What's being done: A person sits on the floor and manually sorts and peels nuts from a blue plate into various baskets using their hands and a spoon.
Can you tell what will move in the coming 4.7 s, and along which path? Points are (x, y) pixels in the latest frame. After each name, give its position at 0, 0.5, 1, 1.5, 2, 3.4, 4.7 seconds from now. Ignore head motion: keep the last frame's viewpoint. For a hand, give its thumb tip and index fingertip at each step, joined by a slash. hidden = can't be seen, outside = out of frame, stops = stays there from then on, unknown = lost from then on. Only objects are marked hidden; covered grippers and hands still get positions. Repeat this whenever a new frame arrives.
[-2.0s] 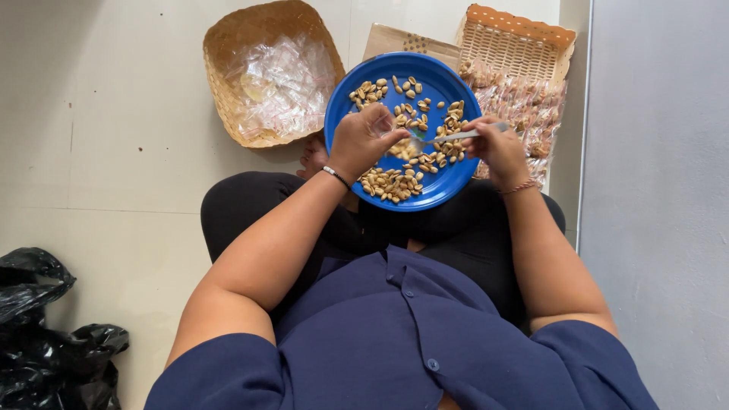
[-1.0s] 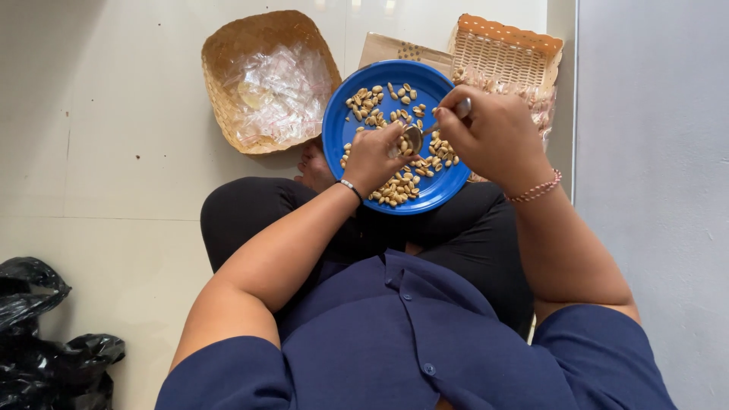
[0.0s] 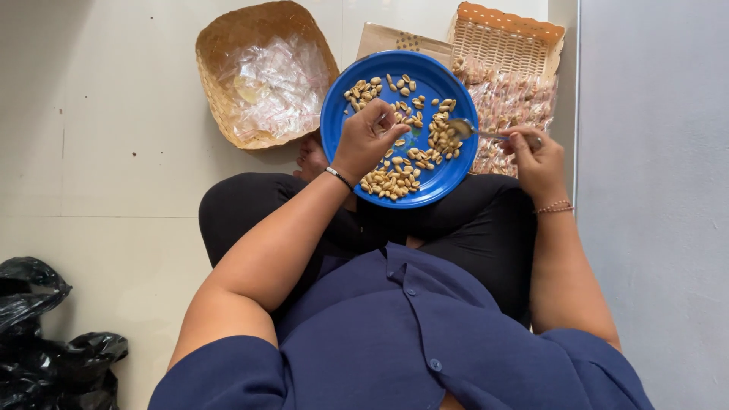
metal spoon: (490, 134) (494, 155) (442, 153) (511, 124) (468, 126) (497, 102) (481, 121)
small clear plastic bag: (384, 123) (389, 124) (387, 120) (396, 130) (406, 138) (389, 126) (406, 138)
left hand: (410, 128)/(393, 126) (415, 131)/(396, 129) (412, 128)/(393, 125) (415, 136)/(396, 130) (413, 144)/(404, 131) (414, 135)/(399, 127) (415, 152)/(405, 135)
right hand: (514, 132)/(502, 133) (515, 135)/(506, 143) (469, 141)/(456, 144) (559, 111)/(543, 113) (491, 108)/(478, 117) (542, 86)/(523, 93) (521, 98)/(505, 106)

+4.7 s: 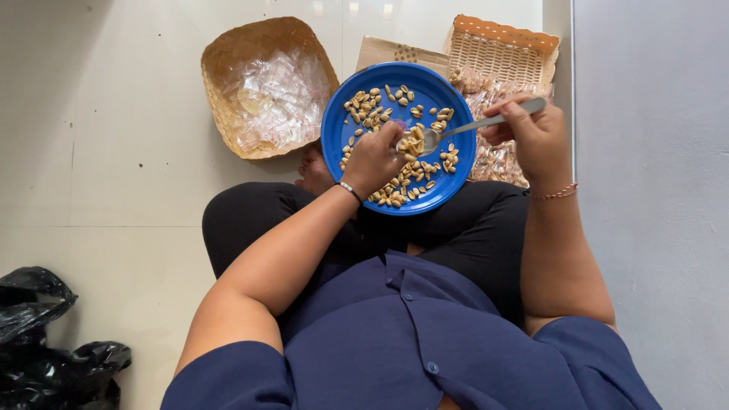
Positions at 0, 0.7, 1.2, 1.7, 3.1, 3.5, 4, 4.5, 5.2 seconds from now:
metal spoon: (473, 125) (431, 148) (425, 159) (420, 140) (475, 130) (448, 121) (462, 120) (467, 156) (458, 163)
small clear plastic bag: (402, 143) (398, 145) (396, 148) (391, 149) (381, 137) (393, 143) (391, 142) (386, 140) (411, 144)
left hand: (411, 157)/(400, 141) (415, 154)/(403, 137) (417, 157)/(403, 142) (419, 153)/(405, 140) (399, 142)/(393, 123) (402, 150)/(400, 125) (403, 150)/(402, 122) (402, 143)/(402, 111) (435, 153)/(436, 117)
right hand: (510, 102)/(496, 110) (461, 134)/(452, 138) (460, 156)/(451, 156) (463, 161)/(454, 160) (521, 118)/(505, 123) (484, 120)/(472, 123) (510, 113)/(493, 119) (505, 149)/(497, 149) (476, 175)/(483, 167)

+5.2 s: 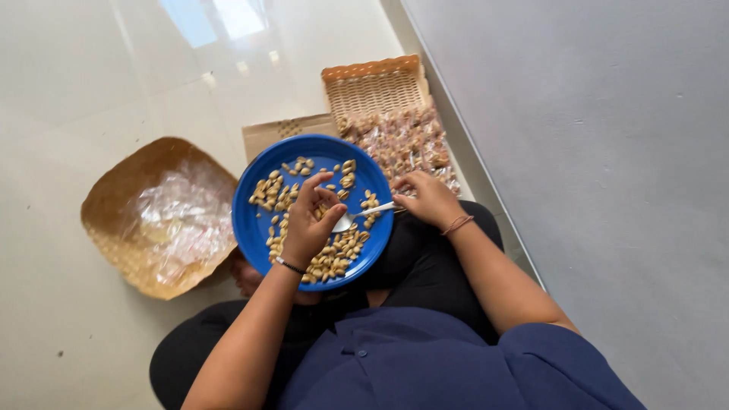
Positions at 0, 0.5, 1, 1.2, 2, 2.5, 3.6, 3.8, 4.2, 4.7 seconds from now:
metal spoon: (367, 212) (364, 219) (360, 232) stops
small clear plastic bag: (322, 208) (349, 206) (352, 202) (345, 199) (332, 217) (333, 219) (333, 218) (337, 219) (337, 218) (330, 216)
left hand: (347, 207)/(333, 176) (368, 215)/(354, 163) (368, 212)/(362, 197) (361, 208)/(354, 192) (337, 216)/(339, 208) (330, 215)/(339, 207) (339, 219)/(333, 210) (336, 218)/(337, 212) (340, 216)/(336, 211) (333, 212)/(330, 208)
right hand: (396, 201)/(398, 192) (349, 219)/(350, 216) (360, 204)/(361, 197) (357, 206)/(357, 197) (345, 216)/(343, 199) (340, 216)/(339, 200) (343, 218)/(342, 214) (343, 216)/(345, 215) (343, 206)/(342, 213) (339, 219)/(336, 209)

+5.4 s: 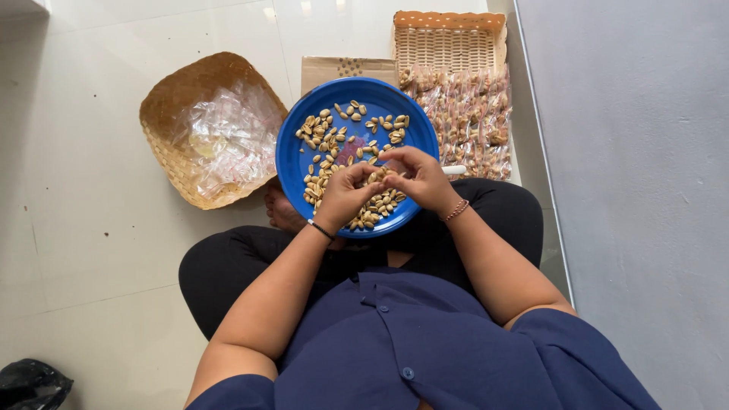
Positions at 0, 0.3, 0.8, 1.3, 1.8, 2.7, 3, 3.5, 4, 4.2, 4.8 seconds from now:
small clear plastic bag: (379, 177) (393, 166) (494, 55) (489, 64) (481, 57) hidden hidden hidden hidden hidden hidden
round blue plate: (357, 157) (357, 157) (357, 157) (357, 157) (357, 157) (357, 157) (357, 157) (357, 157) (357, 157) (357, 157) (342, 169)
left hand: (384, 187)/(380, 171) (386, 185)/(375, 155) (364, 154)/(359, 142) (367, 154)/(362, 143) (263, 144)/(241, 137) (345, 257)/(368, 230) (382, 253)/(386, 251) (201, 391)/(192, 373) (237, 223)/(237, 214) (263, 197)/(247, 184) (291, 180)/(278, 168)
right hand: (384, 180)/(384, 162) (399, 161)/(400, 152) (497, 52)/(512, 52) (489, 64)/(510, 64) (468, 139)/(468, 133) (431, 191)/(450, 171) (430, 203)/(438, 177) (437, 193)/(426, 181) (422, 171)/(414, 155) (416, 140)/(409, 130) (324, 87)/(333, 78)

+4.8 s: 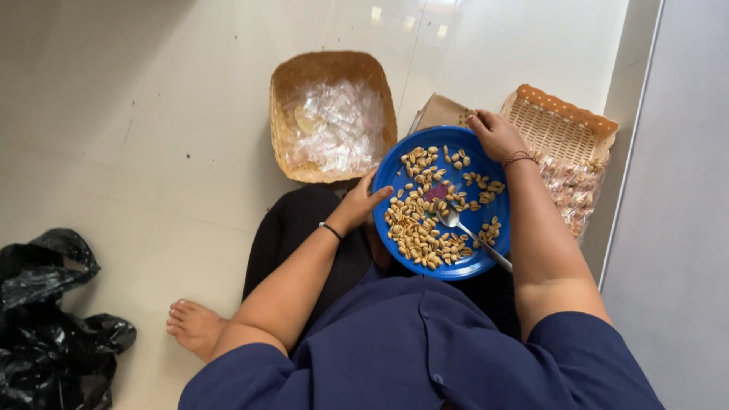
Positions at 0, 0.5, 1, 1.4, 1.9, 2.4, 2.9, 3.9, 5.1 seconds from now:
small clear plastic bag: hidden hidden hidden (351, 121) (425, 202) (438, 228) (442, 231) (445, 232) (436, 238)
round blue plate: (447, 203) (463, 196) stops
left hand: (401, 191)/(386, 171) (365, 144)/(359, 127) (366, 123)/(369, 128) (353, 116)/(353, 116) (423, 194)/(421, 183) (447, 226)/(440, 211) (445, 232)/(441, 219) (440, 232)/(440, 235) (448, 249)/(450, 237)
right hand: (468, 120)/(474, 115) (521, 150)/(524, 120) (553, 278)/(559, 264) (548, 267)/(548, 259) (481, 251)/(486, 248) (440, 241)/(447, 244) (448, 242)/(447, 241) (458, 233)/(452, 231) (446, 235)/(445, 242)

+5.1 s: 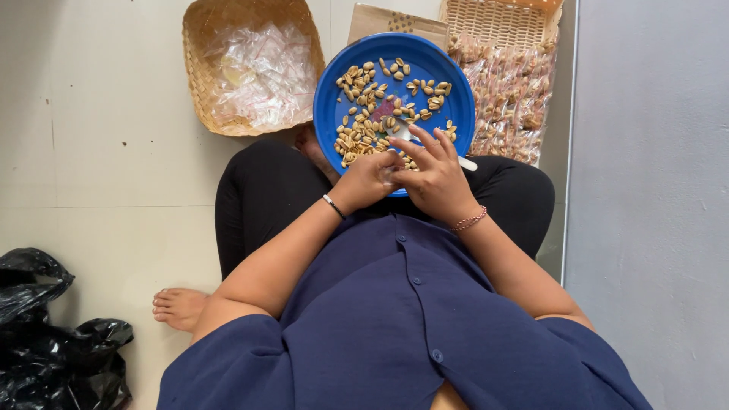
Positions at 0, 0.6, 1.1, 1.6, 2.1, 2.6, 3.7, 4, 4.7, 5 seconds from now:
metal spoon: (439, 150) (439, 150) (443, 141) (455, 162) (441, 153) (462, 144) (468, 134) (434, 141) (479, 138) (445, 147)
small clear plastic bag: (388, 175) (361, 157) (355, 142) (366, 147) (377, 148) (381, 146) (373, 144) (379, 146) (383, 149) (386, 151)
left hand: (404, 184)/(404, 170) (386, 156)/(378, 153) (379, 140)/(366, 141) (387, 142)/(375, 143) (400, 149)/(386, 147) (393, 149)/(383, 141) (393, 146)/(379, 139) (400, 152)/(387, 144) (396, 154)/(383, 146) (396, 156)/(389, 143)
right hand: (395, 169)/(396, 177) (447, 163)/(455, 151) (497, 150)/(493, 143) (500, 159)/(495, 152) (476, 146)/(464, 146) (507, 130)/(497, 132) (500, 124)/(489, 125) (466, 133)/(455, 133) (525, 124)/(512, 124) (476, 133)/(466, 135)

